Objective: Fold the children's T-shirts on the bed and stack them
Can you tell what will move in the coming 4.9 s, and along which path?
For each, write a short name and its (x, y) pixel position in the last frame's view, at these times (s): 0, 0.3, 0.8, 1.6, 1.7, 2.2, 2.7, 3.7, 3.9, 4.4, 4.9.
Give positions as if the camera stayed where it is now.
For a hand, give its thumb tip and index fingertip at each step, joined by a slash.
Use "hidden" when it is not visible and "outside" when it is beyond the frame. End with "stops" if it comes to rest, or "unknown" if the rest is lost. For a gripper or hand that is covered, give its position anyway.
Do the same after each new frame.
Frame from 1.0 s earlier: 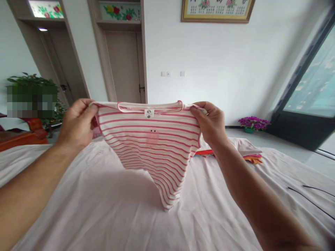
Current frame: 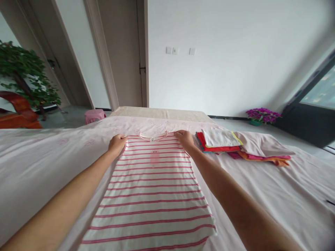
white shirt with pink stripes: (153, 183) (152, 188) (153, 192) (154, 197) (153, 200) (150, 200) (150, 205) (152, 208) (153, 202) (153, 206) (151, 198)
left hand: (128, 138)/(127, 140) (135, 143)/(135, 137) (138, 156)/(134, 146) (119, 196)/(121, 178) (111, 204)/(115, 185) (100, 223)/(102, 198) (94, 235)/(102, 200) (132, 235)/(137, 202) (129, 244)/(133, 208) (143, 181)/(141, 165) (132, 178)/(130, 164)
right hand: (176, 134)/(175, 135) (170, 142)/(170, 137) (178, 157)/(180, 147) (196, 186)/(193, 171) (206, 192)/(199, 179) (211, 223)/(207, 202) (210, 224)/(205, 202) (183, 249)/(176, 210) outside/(180, 217) (170, 213)/(167, 188) (169, 203)/(168, 181)

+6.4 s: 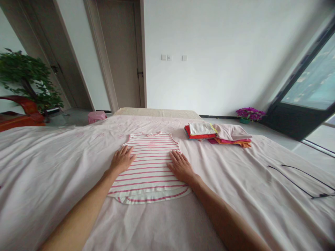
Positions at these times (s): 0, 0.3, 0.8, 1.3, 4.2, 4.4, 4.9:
white shirt with pink stripes: (151, 166) (151, 166) (151, 166) (151, 166) (151, 148) stops
left hand: (135, 156)/(133, 148) (134, 156)/(133, 148) (134, 155)/(133, 148) (134, 155)/(133, 148) (124, 150)/(122, 147) (123, 148)/(121, 143) (121, 160)/(131, 156)

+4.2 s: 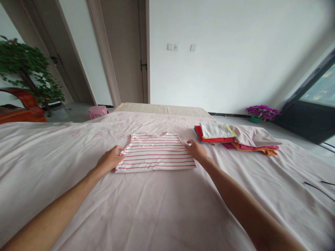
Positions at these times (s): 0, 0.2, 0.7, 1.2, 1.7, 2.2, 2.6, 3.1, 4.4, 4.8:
white shirt with pink stripes: (155, 153) (155, 153) (154, 153) (153, 159) (154, 153) (154, 153) (155, 153) (157, 153) (167, 152) (173, 152)
left hand: (123, 154)/(121, 150) (122, 153)/(120, 146) (119, 170)/(132, 164) (117, 159)/(120, 158) (126, 143)/(125, 146) (152, 151)/(153, 146) (130, 149)/(130, 143) (130, 152)/(124, 155) (155, 140)/(155, 136) (167, 151)/(165, 142)
right hand: (186, 144)/(188, 143) (183, 146)/(184, 139) (186, 166)/(176, 160) (193, 157)/(188, 156) (182, 141)/(183, 139) (152, 157)/(153, 146) (180, 151)/(179, 143) (186, 148)/(186, 146) (176, 147)/(177, 141) (186, 148)/(184, 140)

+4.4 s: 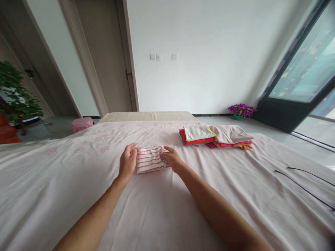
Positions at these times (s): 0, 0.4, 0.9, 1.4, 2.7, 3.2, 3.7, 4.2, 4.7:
white shirt with pink stripes: (152, 160) (159, 158) (154, 158) (157, 159) (195, 131) (193, 132) (191, 131) (198, 132) (198, 132)
left hand: (136, 149)/(138, 145) (151, 158)/(150, 149) (152, 162)/(149, 151) (139, 157)/(134, 153) (138, 160)/(137, 155) (138, 160)/(137, 155) (139, 160)/(137, 154) (138, 171)/(139, 160) (110, 178)/(110, 167)
right hand: (159, 153)/(161, 147) (170, 153)/(168, 145) (156, 160)/(156, 151) (166, 156)/(171, 147) (203, 126)/(202, 124) (198, 125)/(199, 119) (193, 132)/(195, 126) (175, 167)/(176, 158) (177, 167)/(176, 159)

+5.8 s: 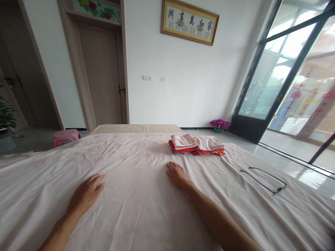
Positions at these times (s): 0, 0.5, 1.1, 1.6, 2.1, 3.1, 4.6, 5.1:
white shirt with pink stripes: (184, 141) (184, 141) (159, 151) (134, 177) (126, 178) (134, 176) (134, 172) (95, 177)
left hand: (102, 182)/(104, 176) (102, 183)/(104, 176) (101, 180)/(104, 175) (107, 178)/(109, 178) (98, 173)/(98, 168) (105, 177)/(108, 174) (118, 175)/(113, 164) unknown
right hand: (169, 172)/(167, 165) (186, 142)/(187, 143) (145, 163)/(145, 163) (152, 165)/(152, 164) (141, 193)/(139, 196) (151, 164)/(151, 165) (152, 158)/(151, 164) (175, 152)/(175, 150)

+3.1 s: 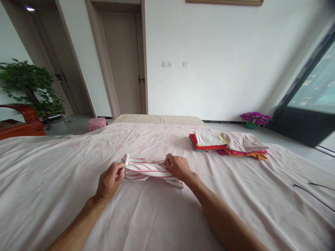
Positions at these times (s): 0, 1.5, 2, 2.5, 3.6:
white shirt with pink stripes: (151, 172) (151, 167) (126, 166) (79, 165) (79, 165)
white shirt with yellow-green trim: (210, 139) (210, 139) (210, 139) (213, 136) (152, 160)
left hand: (122, 169)/(125, 166) (136, 167)/(131, 155) unknown
right hand: (169, 160)/(169, 161) (170, 154)/(170, 160) (198, 150)/(197, 147) (206, 143)/(208, 144) (157, 165)/(156, 163)

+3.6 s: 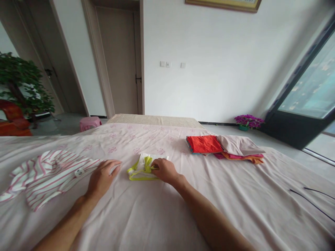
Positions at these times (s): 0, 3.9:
white shirt with yellow-green trim: (147, 167) (51, 162)
left hand: (121, 168)/(122, 164) (109, 162)/(112, 157)
right hand: (153, 171)/(152, 169) (179, 146)/(178, 148)

